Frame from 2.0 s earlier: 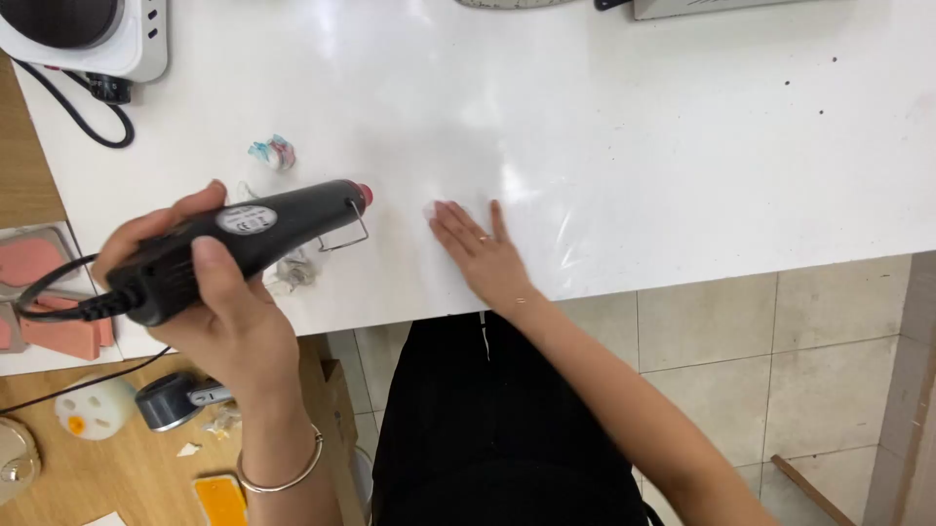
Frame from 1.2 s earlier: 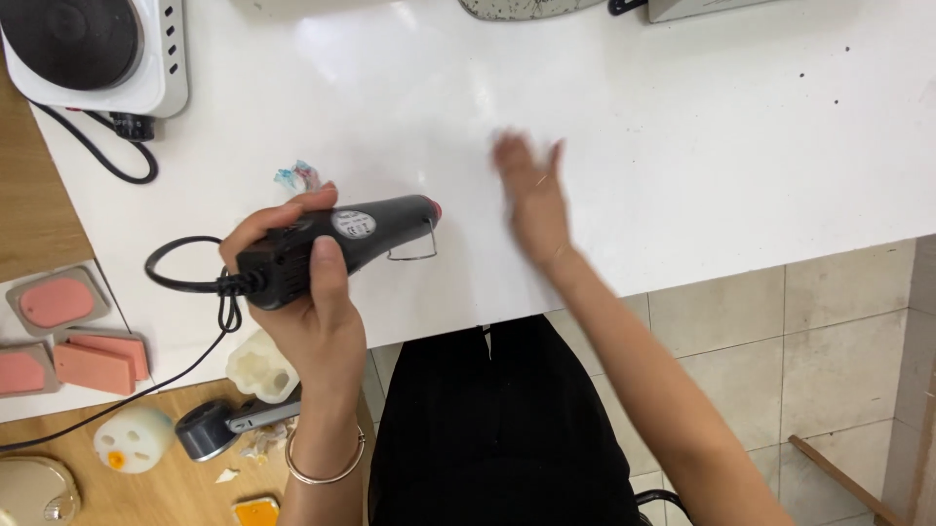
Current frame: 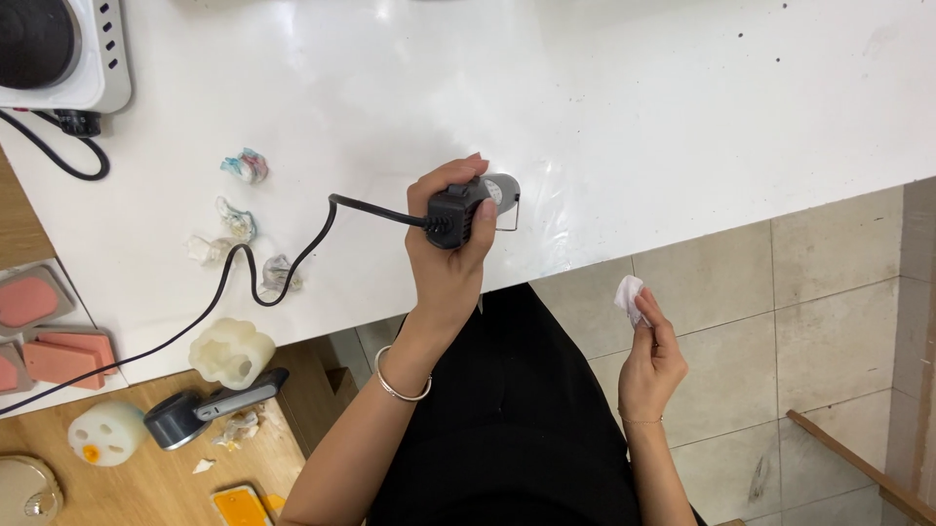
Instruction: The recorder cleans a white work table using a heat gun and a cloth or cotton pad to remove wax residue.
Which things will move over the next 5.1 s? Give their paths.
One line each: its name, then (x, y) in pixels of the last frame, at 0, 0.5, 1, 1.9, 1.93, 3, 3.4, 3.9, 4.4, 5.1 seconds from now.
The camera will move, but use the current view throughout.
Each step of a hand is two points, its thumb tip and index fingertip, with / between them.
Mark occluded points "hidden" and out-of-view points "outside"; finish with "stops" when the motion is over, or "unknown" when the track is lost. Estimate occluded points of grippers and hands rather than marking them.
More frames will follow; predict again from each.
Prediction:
black heat gun: (474, 205) (499, 192) (469, 206) (487, 238) (487, 237) (163, 383) (203, 370) (365, 323) (422, 303) (422, 301)
white wiping pad: (629, 297) (651, 289) (669, 279) (766, 177) (765, 179) (547, 169) (526, 220) (626, 293) (651, 274) (669, 251)
left hand: (494, 202)/(470, 172) (520, 189)/(495, 163) (484, 200)/(457, 169) (488, 231)/(460, 223) (488, 231)/(459, 220) (141, 389)/(95, 383) (195, 371)/(150, 367) (376, 321)/(345, 297) (430, 303)/(405, 278) (426, 305)/(398, 286)
right hand: (644, 319)/(635, 299) (666, 313)/(657, 292) (686, 303)/(676, 281) (788, 197)/(777, 170) (783, 199)/(771, 174) (552, 218)/(537, 182) (530, 262)/(498, 230) (634, 315)/(633, 292) (662, 292)/(659, 272) (684, 268)/(677, 251)

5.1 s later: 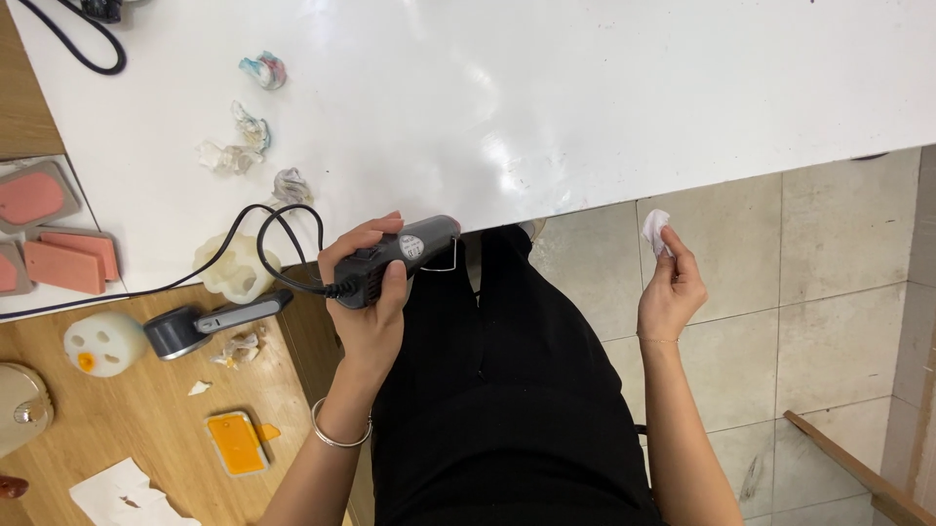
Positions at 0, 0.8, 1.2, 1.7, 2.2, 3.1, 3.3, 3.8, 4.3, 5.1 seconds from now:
black heat gun: (398, 256) (425, 242) (476, 223) (498, 215) (516, 216) (490, 187) (463, 198) (296, 263) (274, 291) (352, 265)
white wiping pad: (655, 229) (659, 220) (672, 213) (680, 204) (681, 202) (669, 200) (603, 183) (505, 199) (516, 215) (663, 207)
left hand: (401, 261)/(373, 239) (425, 243)/(399, 220) (477, 224)/(453, 198) (500, 216)/(479, 190) (521, 218)/(501, 189) (495, 188)/(469, 160) (464, 201)/(436, 175) (258, 281)/(212, 271) (235, 304)/(203, 295) (344, 264)/(315, 236)
right hand: (668, 247)/(663, 230) (672, 238)/(669, 219) (683, 233)/(681, 212) (691, 223)/(688, 201) (692, 223)/(690, 200) (681, 219)/(679, 199) (615, 212)/(608, 183) (523, 233)/(498, 208) (545, 245)/(514, 220) (660, 232)/(658, 202)

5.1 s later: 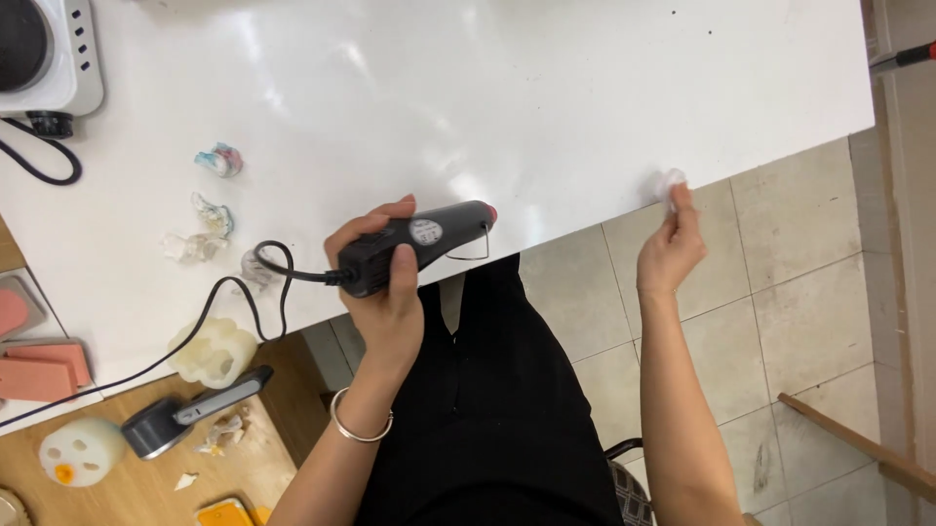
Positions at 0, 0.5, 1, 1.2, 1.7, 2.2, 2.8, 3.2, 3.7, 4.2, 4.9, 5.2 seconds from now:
black heat gun: (415, 244) (515, 201) (545, 177) (553, 181) (579, 202) (587, 215) (574, 222) (436, 226) (424, 231) (426, 216) (523, 192) (544, 173)
white wiping pad: (670, 186) (722, 114) (730, 98) (725, 107) (717, 134) (702, 160) (663, 168) (580, 181) (631, 136) (558, 131) (718, 154) (726, 151)
left hand: (408, 243)/(381, 220) (514, 205)/(488, 191) (540, 181)/(514, 169) (548, 185)/(523, 170) (578, 209)/(557, 189) (593, 228)/(571, 206) (577, 238)/(553, 216) (418, 240)/(381, 236) (399, 246)/(358, 237) (403, 230)/(373, 227) (520, 198)/(493, 180) (538, 179)/(514, 164)
right hand: (669, 209)/(665, 182) (731, 135)/(721, 113) (742, 114)/(732, 98) (739, 123)/(730, 105) (730, 151)/(722, 133) (713, 179)/(706, 160) (670, 196)/(662, 173) (612, 211)/(579, 190) (620, 174)/(606, 145) (579, 178)/(550, 143) (726, 177)/(718, 158) (735, 172)/(726, 155)

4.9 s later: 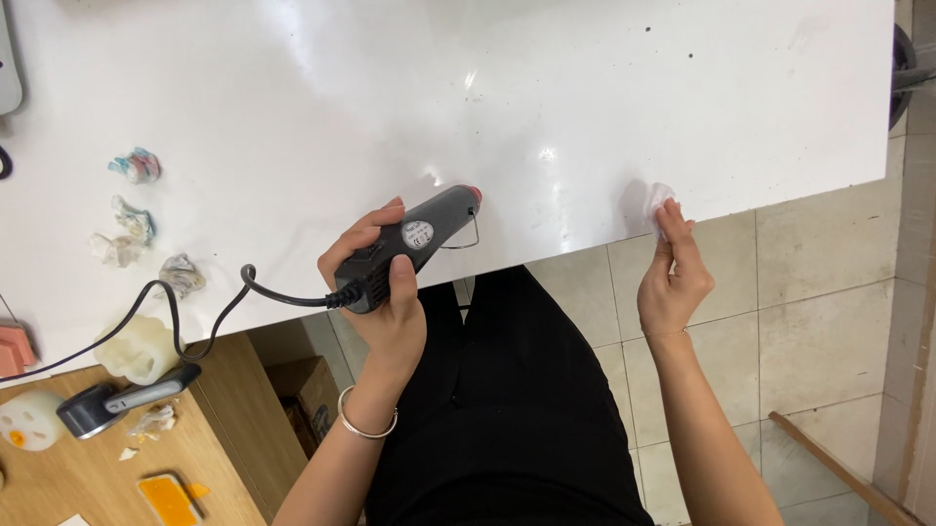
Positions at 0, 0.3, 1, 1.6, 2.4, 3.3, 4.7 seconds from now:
black heat gun: (408, 245) (434, 225) (472, 137) (477, 106) (353, 180) (374, 136) (499, 59)
white wiping pad: (658, 203) (669, 200) (673, 192) (639, 168) (549, 31) (493, 54) (652, 156)
left hand: (405, 251)/(372, 231) (428, 231)/(399, 213) (466, 140)/(438, 119) (470, 106)/(446, 91) (328, 193)/(297, 187) (351, 149)/(309, 140) (488, 47)/(466, 33)
right hand: (665, 228)/(657, 208) (676, 223)/(668, 204) (683, 213)/(676, 196) (654, 193)/(641, 170) (568, 82)/(533, 57) (530, 92)/(491, 70) (674, 172)/(663, 157)

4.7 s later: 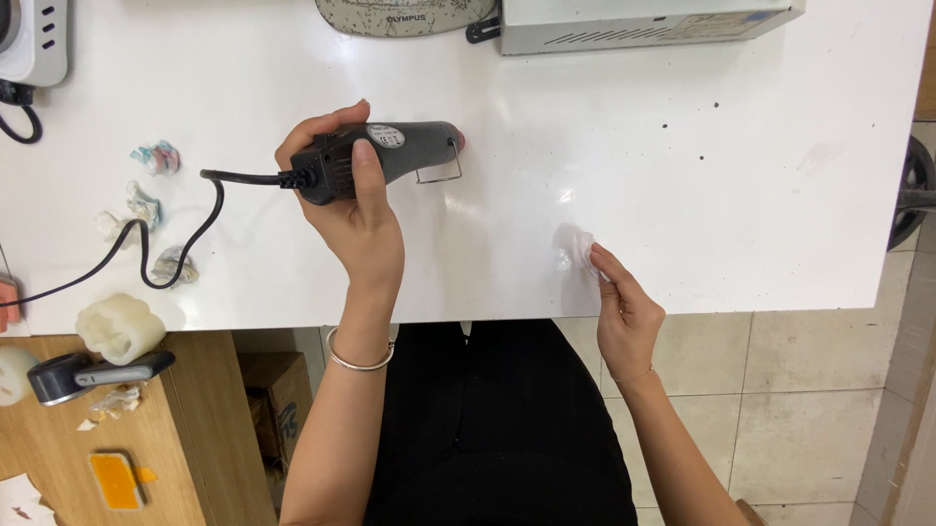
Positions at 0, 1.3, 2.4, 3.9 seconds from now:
black heat gun: (377, 155) (452, 49) (480, 30) (469, 142)
white wiping pad: (581, 251) (593, 241) stops
left hand: (362, 143)/(342, 127) (445, 31)/(424, 4) (488, 14)/outside (488, 128)/(471, 105)

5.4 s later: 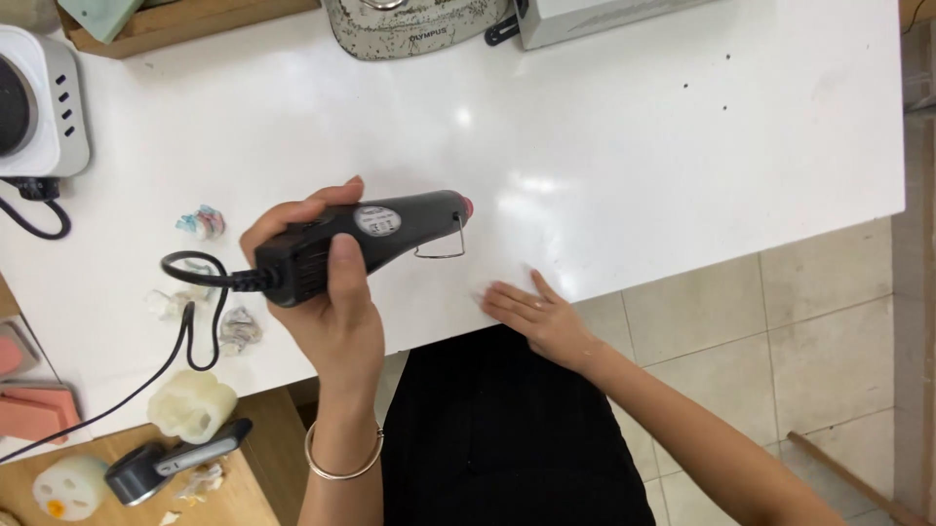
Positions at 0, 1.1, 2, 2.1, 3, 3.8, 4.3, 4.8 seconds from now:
black heat gun: (366, 240) (414, 262) (575, 236) (585, 235) (657, 210) (671, 212) (559, 217) (549, 205)
white wiping pad: (481, 298) (634, 214) (756, 236) (764, 237) (775, 250) (776, 231) (553, 246) (555, 269)
left hand: (341, 234)/(312, 220) (406, 250)/(380, 230) (566, 238)/(540, 217) (578, 238)/(552, 217) (653, 218)/(625, 195) (665, 217)/(640, 195) (545, 225)/(508, 205) (534, 210)/(506, 195)
right hand: (533, 303)/(482, 300) (628, 246)/(608, 221) (765, 255)/(762, 236) (772, 254)/(769, 234) (784, 264)/(781, 243) (786, 253)/(786, 230) (583, 258)/(558, 243) (593, 285)/(558, 274)

